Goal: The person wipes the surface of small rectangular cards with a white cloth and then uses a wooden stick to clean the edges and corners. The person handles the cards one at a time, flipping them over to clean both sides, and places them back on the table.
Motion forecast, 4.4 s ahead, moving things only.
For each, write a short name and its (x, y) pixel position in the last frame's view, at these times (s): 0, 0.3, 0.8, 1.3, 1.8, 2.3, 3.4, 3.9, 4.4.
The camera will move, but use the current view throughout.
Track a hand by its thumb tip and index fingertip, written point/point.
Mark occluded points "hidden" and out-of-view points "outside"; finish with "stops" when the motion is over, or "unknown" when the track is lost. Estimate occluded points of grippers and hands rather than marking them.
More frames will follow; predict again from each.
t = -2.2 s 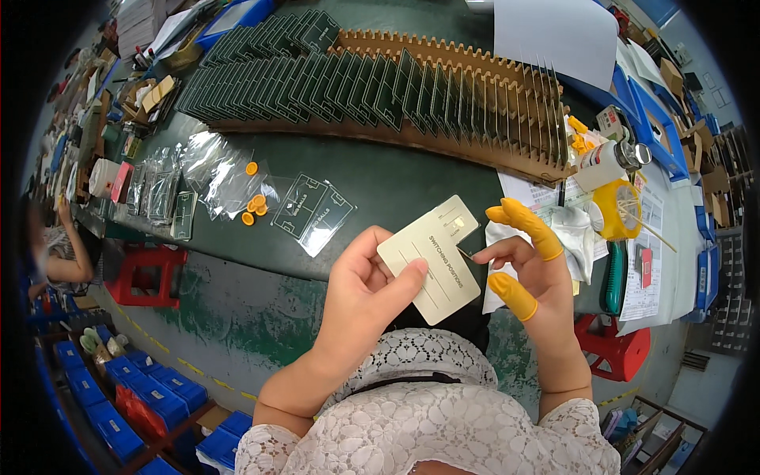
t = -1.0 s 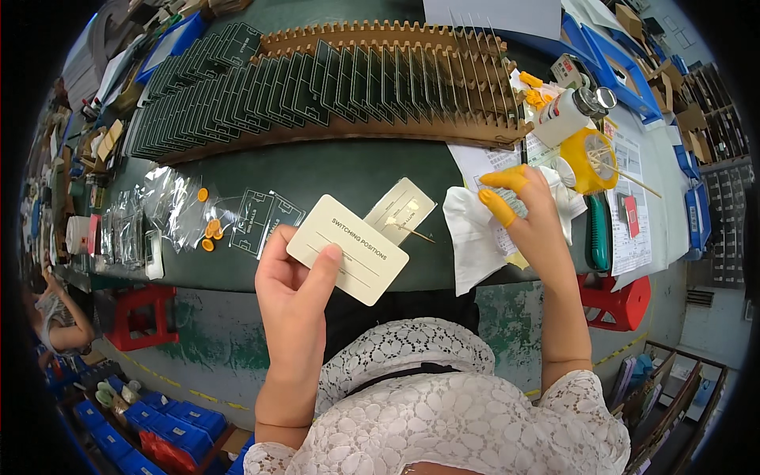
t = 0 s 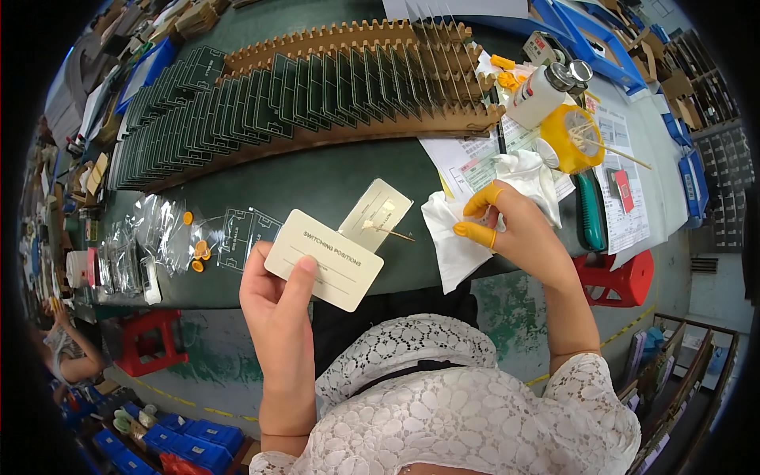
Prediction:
white wiping cloth: (457, 237) (460, 240) (513, 213) (504, 209) (500, 177) (487, 191) (531, 182) hidden hidden
right hand: (467, 227)/(472, 210) (469, 215)/(456, 205) (536, 190)/(532, 181) (534, 183)/(529, 165) (547, 223)/(534, 200) (513, 246)/(524, 236) (560, 188)/(564, 181) (581, 99)/(574, 82) (586, 104)/(573, 79)

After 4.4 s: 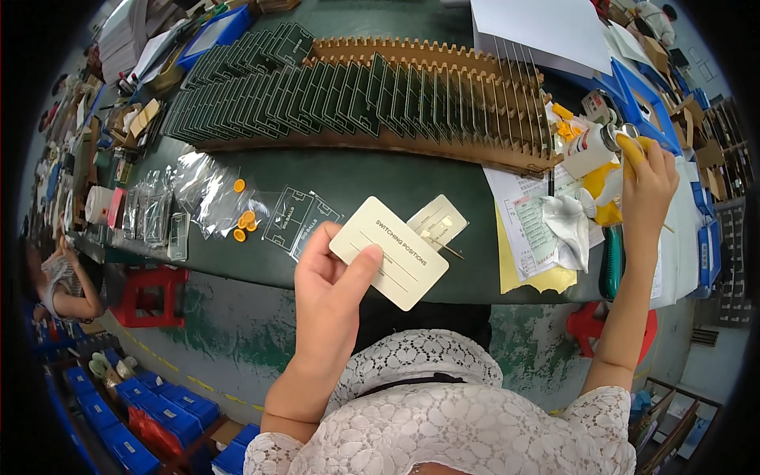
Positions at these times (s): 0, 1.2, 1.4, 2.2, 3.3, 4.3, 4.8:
cream card printed SWITCHING POSITIONS: (389, 253) (409, 249) (407, 250) (437, 269) (517, 239) (394, 8) (352, 30)
white wiping cloth: hidden (517, 262) (517, 262) (507, 277) stops
left hand: (372, 243)/(362, 242) (393, 248)/(381, 242) (392, 244)/(381, 241) (429, 266)/(416, 256) (426, 278)/(436, 256) (241, 236)/(235, 228) (244, 226)/(239, 221)
right hand: (632, 166)/(626, 143) (519, 285)/(534, 270) (527, 280)/(531, 265) (520, 266)/(532, 190) (530, 228)/(500, 180) outside (352, 15)/outside

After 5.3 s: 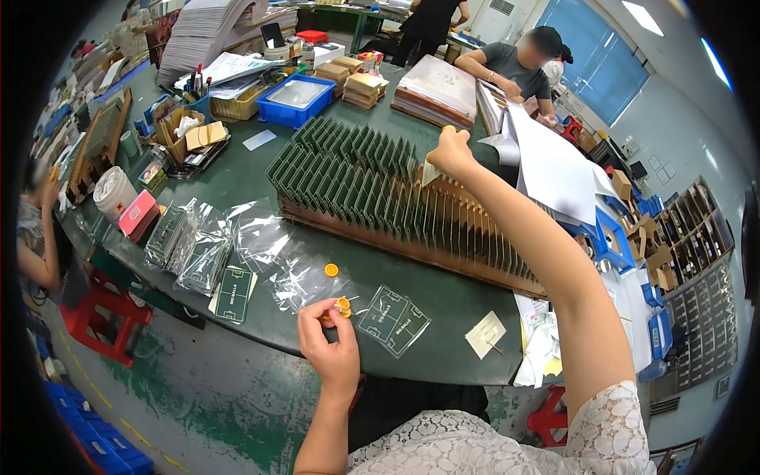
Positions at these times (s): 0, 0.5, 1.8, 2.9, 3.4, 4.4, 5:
green soccer-pitch card with cream back: (387, 317) (387, 317) (383, 314) (471, 361) (448, 352) (462, 365) (466, 356)
left hand: (333, 311)/(332, 304) (331, 310)/(330, 302) (377, 328)/(357, 307) (464, 370)/(462, 365) (452, 350)/(436, 340) (441, 358)/(440, 360) (435, 336)/(434, 335)
right hand: (436, 157)/(446, 139) (419, 110)/(448, 95) (533, 342)/(531, 328) (489, 349)/(485, 326) (484, 363)/(478, 322) (485, 368)/(487, 344) (500, 359)/(504, 332)

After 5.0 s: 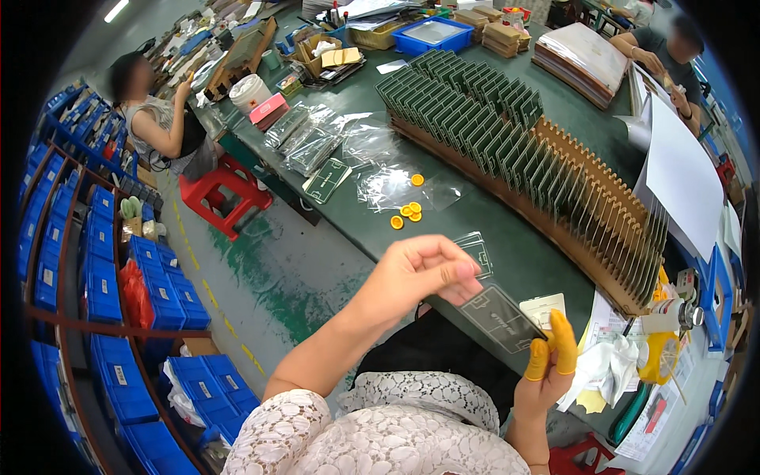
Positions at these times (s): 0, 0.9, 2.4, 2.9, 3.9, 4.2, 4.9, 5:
green soccer-pitch card with cream back: (501, 318) (516, 326) (482, 302) (480, 300) (491, 305) (495, 302) (516, 310) (521, 312)
thin wooden stick: hidden hidden (538, 333) (536, 333) hidden hidden (548, 344) (541, 347)
left hand: (468, 267)/(471, 269) (487, 313)/(491, 300) (466, 303)/(463, 294) (462, 304)/(462, 294) (475, 307)/(475, 296) (477, 304)/(480, 296) (492, 317)/(505, 311) (497, 321)/(510, 316)
right hand: (533, 343)/(552, 315) (529, 346)/(548, 320) (546, 350)/(554, 344) (549, 347)/(553, 348) (548, 344)/(558, 336) (549, 345)/(557, 335) (549, 357)/(566, 347) (542, 361)/(560, 351)

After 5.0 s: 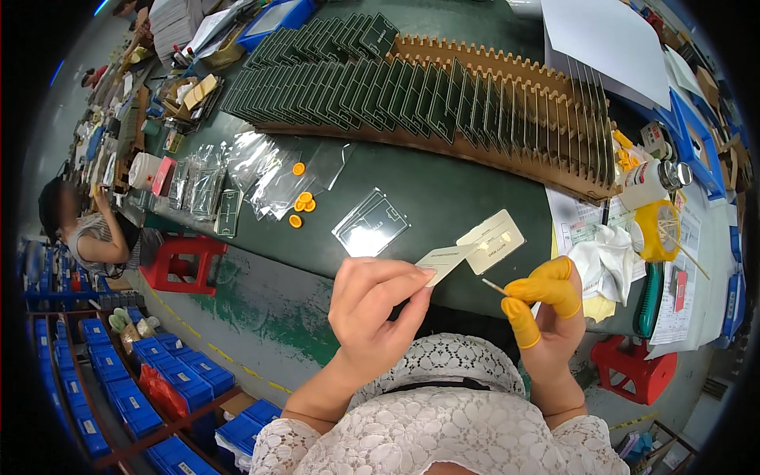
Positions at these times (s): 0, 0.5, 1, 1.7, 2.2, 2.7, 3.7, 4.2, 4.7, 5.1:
thin wooden stick: (495, 286) (486, 285) (478, 282) (477, 282) (477, 283) (477, 281) (476, 281) (473, 283) (470, 284) (482, 278)
left hand: (422, 282)/(424, 275) (438, 284)/(445, 271) (433, 285)/(442, 270) stops
right hand: (498, 304)/(513, 287) (496, 303)/(511, 287) (492, 302)/(505, 284) (490, 301)/(503, 283) (488, 302)/(502, 285) stops

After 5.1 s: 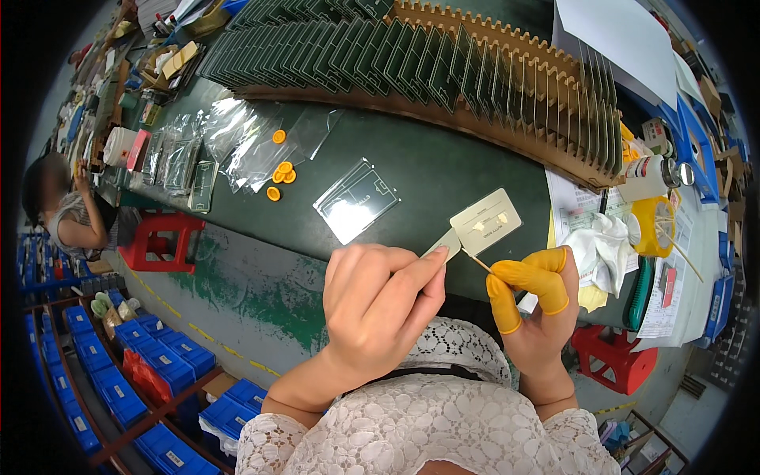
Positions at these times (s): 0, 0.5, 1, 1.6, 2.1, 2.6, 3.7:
thin wooden stick: (480, 262) (473, 264) (475, 262) (467, 265) (479, 269) (481, 267) (467, 272)

